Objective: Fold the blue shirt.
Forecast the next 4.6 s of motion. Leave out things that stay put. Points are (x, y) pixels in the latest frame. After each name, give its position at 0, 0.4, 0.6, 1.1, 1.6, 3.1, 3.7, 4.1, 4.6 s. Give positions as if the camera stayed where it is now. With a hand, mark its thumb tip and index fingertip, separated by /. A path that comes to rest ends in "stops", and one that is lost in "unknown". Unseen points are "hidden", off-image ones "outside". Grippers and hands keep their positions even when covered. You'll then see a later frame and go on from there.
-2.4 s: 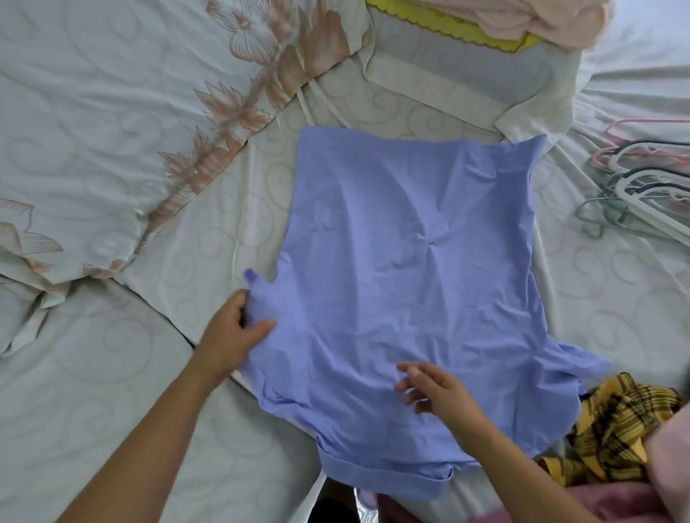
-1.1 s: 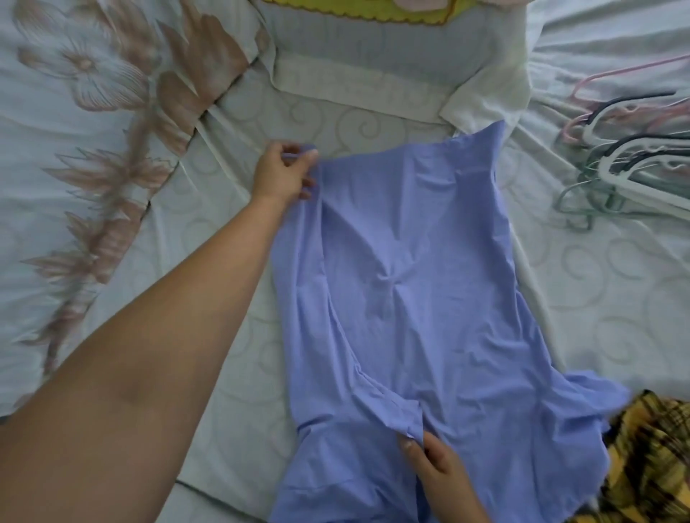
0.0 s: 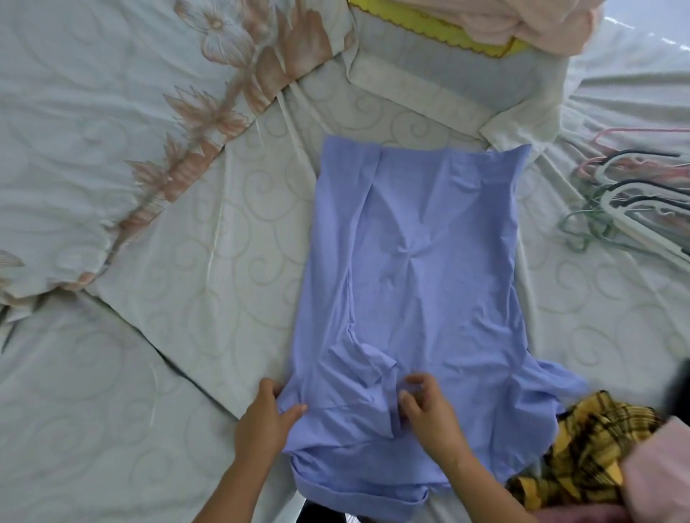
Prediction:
blue polo shirt: (415, 318) (406, 323) (411, 324) (389, 323) (387, 320) (370, 316) (368, 326) (370, 324) (376, 276)
left hand: (306, 402)/(280, 395) (414, 408)/(403, 400) (484, 422)/(470, 414) (351, 349)/(355, 366) (397, 368)/(377, 372) (337, 369)/(325, 363) (318, 377)/(303, 361) (316, 422)/(281, 410) (303, 280)/(315, 291)
right hand: (402, 391)/(405, 384) (552, 384)/(577, 383) (552, 382)/(553, 388) (428, 369)/(435, 347) (424, 396)/(428, 391) (428, 223)/(427, 219) (392, 478)/(419, 472) (413, 439)/(426, 444) (419, 309)/(425, 311)

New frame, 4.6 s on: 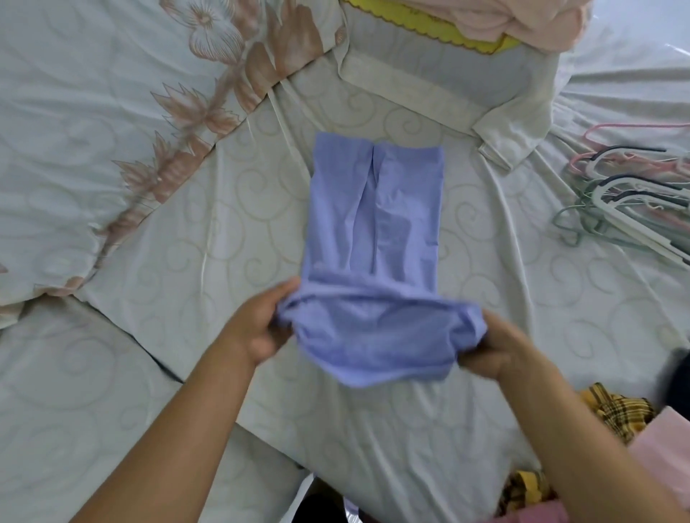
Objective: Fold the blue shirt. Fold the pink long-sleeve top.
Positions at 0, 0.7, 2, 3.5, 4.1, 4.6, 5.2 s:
blue polo shirt: (375, 275) (377, 246) (369, 322) outside outside stops
pink long-sleeve top: (663, 448) (663, 448) (663, 448) (663, 448) (663, 448) (670, 504) (689, 495)
left hand: (300, 280)/(313, 292) (339, 243)/(342, 238) (341, 295)/(349, 292) outside outside outside outside
right hand: (420, 308)/(425, 309) (407, 258)/(405, 263) (443, 325)/(441, 322) outside outside outside outside

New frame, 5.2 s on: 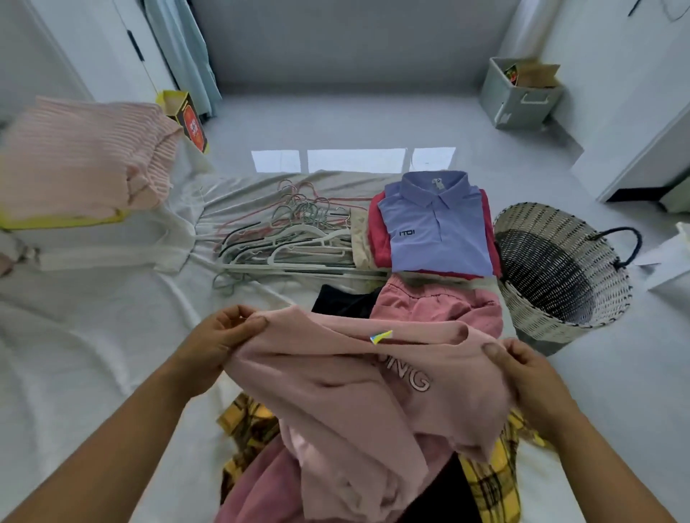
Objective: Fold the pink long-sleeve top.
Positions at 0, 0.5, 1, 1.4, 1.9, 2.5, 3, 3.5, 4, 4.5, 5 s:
pink long-sleeve top: (367, 399) (268, 380) (148, 324) (15, 166) (98, 278) (198, 415) (203, 420) (211, 411) (212, 413) (211, 416) (218, 413)
right hand: (481, 345)/(481, 360) (499, 260)/(487, 286) (42, 25)/(52, 53) outside (4, 236)/(60, 246) (232, 475)/(205, 432) (231, 353)/(239, 355) (190, 300)/(203, 275) (193, 298)/(191, 278) (191, 351)/(213, 328) (118, 413)/(121, 392)

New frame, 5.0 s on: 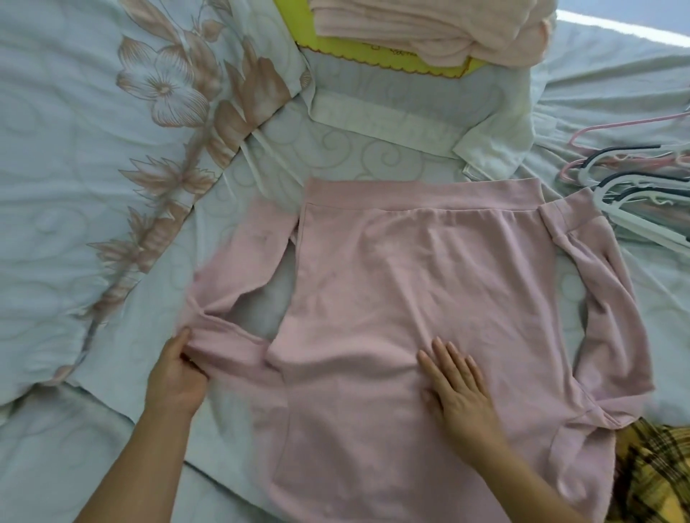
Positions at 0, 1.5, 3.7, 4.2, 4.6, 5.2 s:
pink long-sleeve top: (420, 350) (466, 373) (511, 396) (475, 365) (484, 371) (478, 373)
left hand: (203, 321)/(197, 320) outside/(329, 501) (393, 515)/(405, 490) (358, 484)/(359, 490) (377, 487)/(373, 482) (553, 436)/(544, 424)
right hand: (425, 380)/(417, 344) (606, 346)/(589, 322) outside (465, 243)/(459, 241) (414, 382)/(408, 356) (592, 360)/(590, 357)

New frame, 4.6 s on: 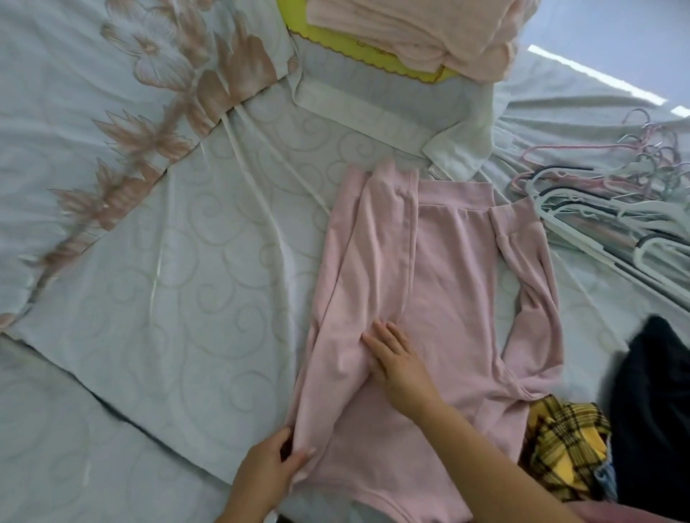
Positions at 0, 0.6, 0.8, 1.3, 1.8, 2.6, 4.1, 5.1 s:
pink long-sleeve top: (426, 345) (417, 347) (404, 337) (383, 337) (372, 341) (374, 336) (387, 331) (377, 338)
left hand: (319, 445)/(316, 439) (476, 399)/(470, 389) (363, 316)/(389, 323) (389, 275)/(381, 271) (261, 299)/(271, 302) (201, 261)/(231, 255) (404, 80)/(369, 94) (371, 290)/(344, 274)
right hand: (362, 349)/(362, 331) (516, 340)/(514, 337) (393, 355)/(384, 324) (431, 417)/(441, 416) (414, 517)/(410, 483) (412, 207)/(416, 190) (424, 454)/(425, 459) (416, 438)/(414, 456)

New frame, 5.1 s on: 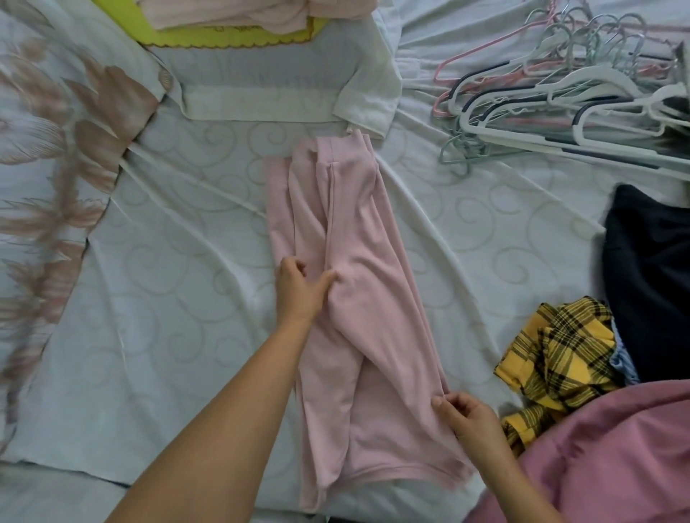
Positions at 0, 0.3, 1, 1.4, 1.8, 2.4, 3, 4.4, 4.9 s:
pink long-sleeve top: (361, 318) (360, 324) (354, 311) (337, 248) (337, 247) (570, 472) hidden outside outside
left hand: (334, 275)/(303, 270) (340, 403)/(316, 405) (267, 354)/(266, 347) (263, 221)/(252, 234) (294, 270)/(302, 278) (501, 467)/(462, 406) unknown
right hand: (431, 397)/(434, 415) (430, 399)/(443, 402) (448, 325)/(434, 322) (404, 172)/(400, 189) (385, 266)/(387, 269) (668, 426)/(574, 401) unknown

